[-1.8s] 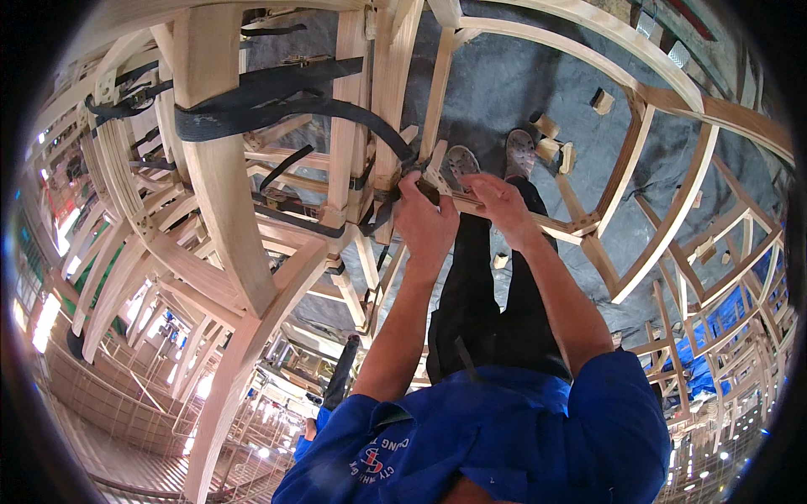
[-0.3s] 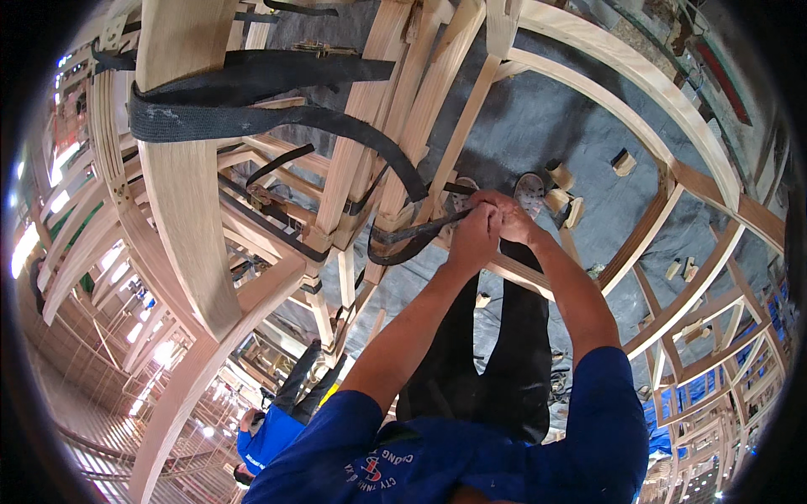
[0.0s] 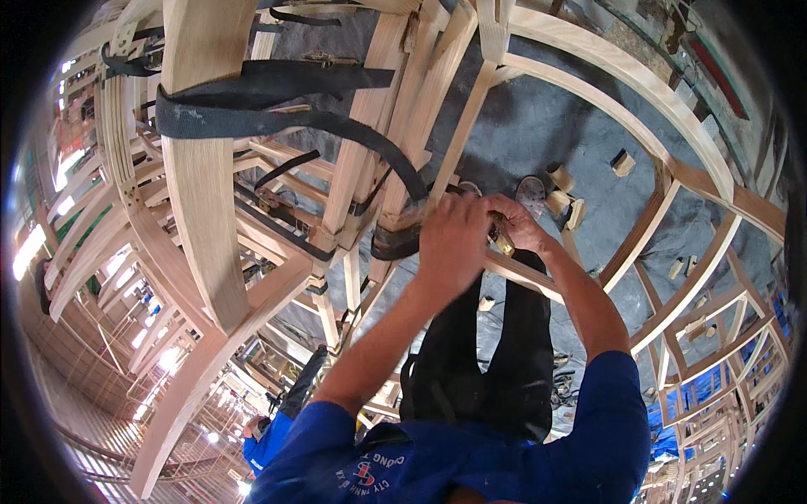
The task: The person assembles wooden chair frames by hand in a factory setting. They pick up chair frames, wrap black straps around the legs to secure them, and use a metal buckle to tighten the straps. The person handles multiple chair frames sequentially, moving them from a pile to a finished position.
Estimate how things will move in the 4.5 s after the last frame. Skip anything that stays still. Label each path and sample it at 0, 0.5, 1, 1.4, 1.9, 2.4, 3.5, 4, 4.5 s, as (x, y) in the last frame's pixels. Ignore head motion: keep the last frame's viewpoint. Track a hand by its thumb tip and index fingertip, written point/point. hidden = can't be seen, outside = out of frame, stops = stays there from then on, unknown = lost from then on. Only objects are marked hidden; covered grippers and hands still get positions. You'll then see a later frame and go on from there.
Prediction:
wooden chair frame: (586, 183) (586, 183) (586, 183) (586, 183) (586, 183) (586, 183) (633, 242) (666, 339) (657, 350)
black strap with metal buckle: (489, 224) (505, 220) (542, 196) outside (572, 471) (531, 478) hidden hidden hidden
left hand: (493, 226)/(480, 213) (423, 266)/(413, 267) (222, 384)/(238, 377) (517, 438)/(559, 433) (486, 392)/(488, 374) (548, 472)/(564, 461) (457, 244)/(430, 201) (464, 269)/(447, 234) (468, 241)/(445, 219)
right hand: (488, 219)/(479, 208) (511, 207)/(506, 200) (553, 202)/(552, 192) outside outside (524, 488)/(529, 482) (516, 450)/(517, 442) (514, 439)/(517, 427) (599, 439)/(602, 425)

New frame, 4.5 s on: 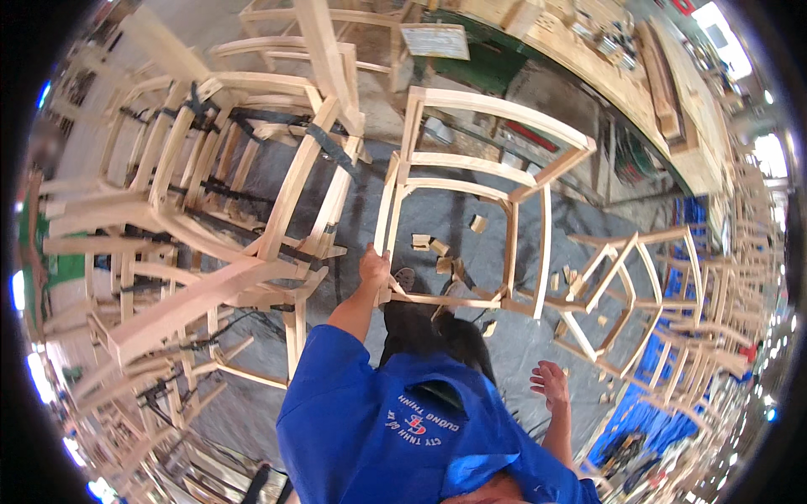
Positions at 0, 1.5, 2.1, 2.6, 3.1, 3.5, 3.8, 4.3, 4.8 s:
wooden chair frame: (473, 202) (368, 467) stops
black strap with metal buckle: (328, 145) (328, 145) (314, 125) (341, 141) (334, 132) (321, 132) (285, 144) (269, 141) (249, 128)
left hand: (388, 249)/(373, 243) (341, 258)/(334, 250) (282, 194)/(275, 189) (272, 189)/(277, 201) (273, 186)/(281, 198) (276, 191)/(283, 202) (289, 155)/(285, 158) (270, 127)/(291, 130) (251, 291)/(256, 262)
right hand: (543, 363)/(540, 360) (412, 221)/(410, 212) (318, 156)/(318, 154) (339, 160)/(342, 168) (341, 154)/(341, 164) (307, 148)/(303, 147) (272, 142)/(258, 149) (271, 141)/(264, 146) (275, 138)/(271, 139)

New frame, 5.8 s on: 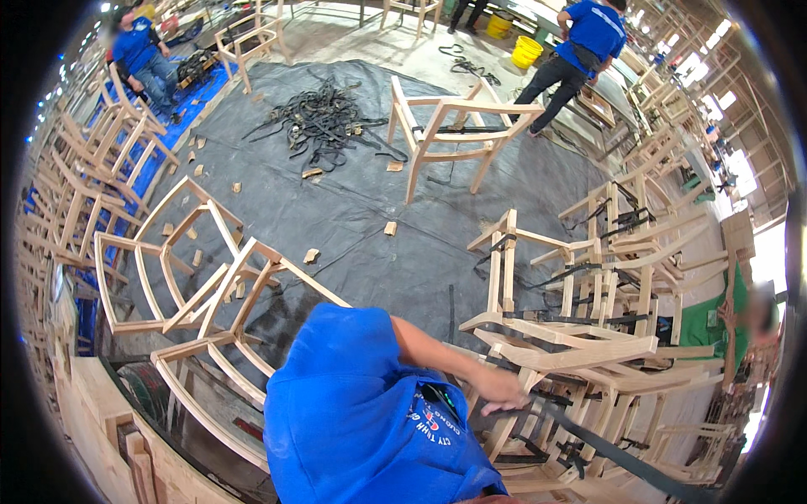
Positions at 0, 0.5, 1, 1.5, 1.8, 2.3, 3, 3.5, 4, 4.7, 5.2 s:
black strap with metal buckle: (586, 435) (484, 282) (361, 253) hidden hidden hidden hidden hidden hidden hidden hidden
black strap with metal buckle: (571, 456) (571, 456) (571, 456) (571, 456) (571, 456) (570, 458) (555, 455) (575, 456) stops
left hand: (526, 400)/(509, 403) (495, 268)/(512, 235) (373, 230)/(372, 240) (457, 303)/(451, 305) (505, 403)/(505, 399) (537, 419)/(533, 412) (565, 427)/(562, 423) (576, 442)/(572, 440) (576, 448)/(574, 446) (568, 447)/(565, 443) (567, 449)/(564, 444)
right hand: (718, 435)/(733, 430) (557, 300)/(579, 278) (468, 341)/(480, 310) (544, 410)/(543, 405) (571, 451)/(566, 453) (570, 459)/(566, 455) (549, 441)/(537, 444) (583, 465)/(584, 459) (585, 461)/(589, 456) (569, 479)/(567, 474) (578, 481)/(577, 473)

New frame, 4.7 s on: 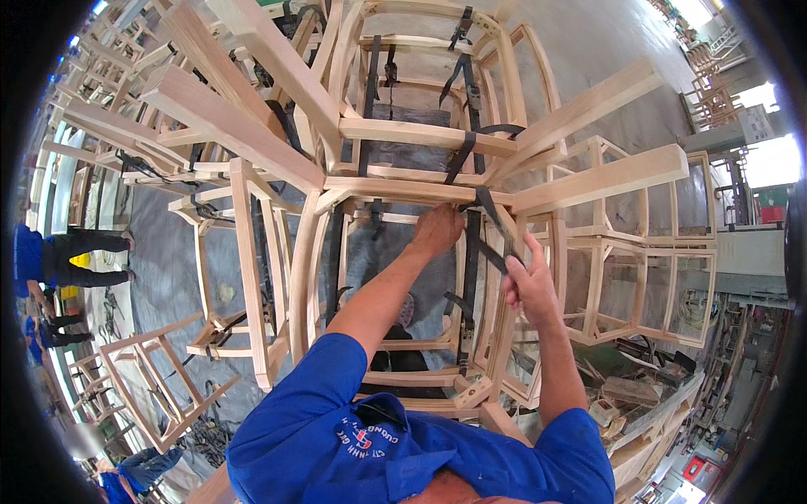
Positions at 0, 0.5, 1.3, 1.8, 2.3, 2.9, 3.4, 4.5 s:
black strap with metal buckle: (485, 217) (481, 216) (469, 204) (473, 201) (470, 201) (468, 206) (452, 210) (455, 216)
left hand: (460, 214)/(453, 211) (461, 216)/(454, 212) (459, 201)/(457, 204) (456, 211)/(454, 205) (462, 209)/(458, 202) (435, 200)/(442, 203) (431, 209)/(442, 208) (455, 224)/(449, 221)
right hand: (514, 261)/(504, 253) (522, 252)/(505, 244) (454, 334)/(448, 319) (441, 317)/(438, 305) (433, 320)/(430, 307) (435, 316)/(431, 304) (461, 248)/(473, 233) (462, 239)/(466, 218)

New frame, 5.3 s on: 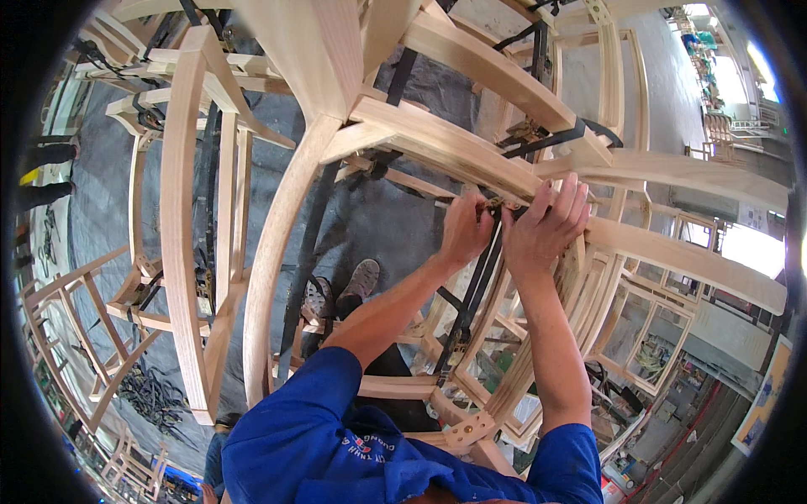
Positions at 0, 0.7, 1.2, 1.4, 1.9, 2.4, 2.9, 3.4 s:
black strap with metal buckle: (498, 208) (526, 277) (503, 278) (497, 264) (556, 301) (503, 327) (512, 351) (438, 382)
left hand: (486, 209)/(482, 202) (515, 285)/(513, 273) (508, 248)/(504, 256) (477, 218)/(475, 222) (455, 218)/(470, 225) (317, 251)/(328, 252) (392, 384)/(400, 402) (296, 431)/(305, 451)
right hand: (512, 204)/(546, 179) (549, 288)/(541, 266) (537, 287)/(516, 289) (542, 283)/(517, 285) (607, 342)/(595, 355) (629, 361)/(620, 364) (641, 249)/(629, 229) (558, 268)/(538, 274)

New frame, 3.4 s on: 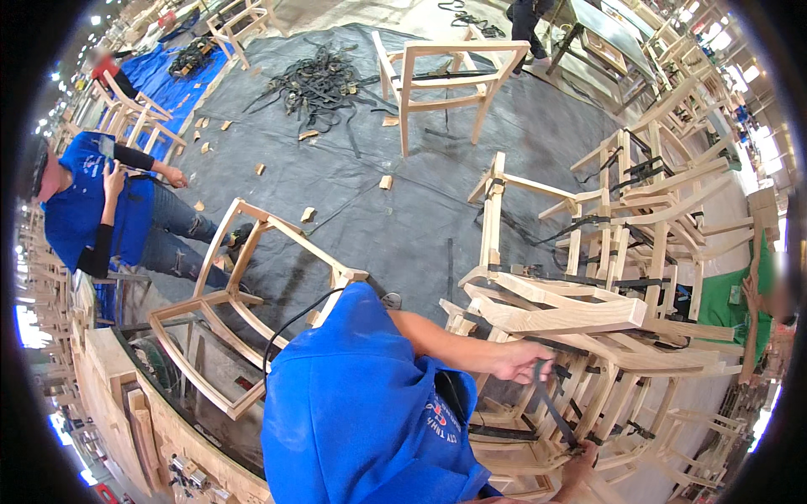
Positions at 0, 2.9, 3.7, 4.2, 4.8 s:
black strap with metal buckle: (559, 418) (373, 363) (281, 249) (385, 247) (385, 247)
left hand: (553, 363)/(549, 368) (353, 271)/(360, 272) (304, 202)/(303, 208) (424, 228)/(442, 208) (573, 326)/(575, 312)

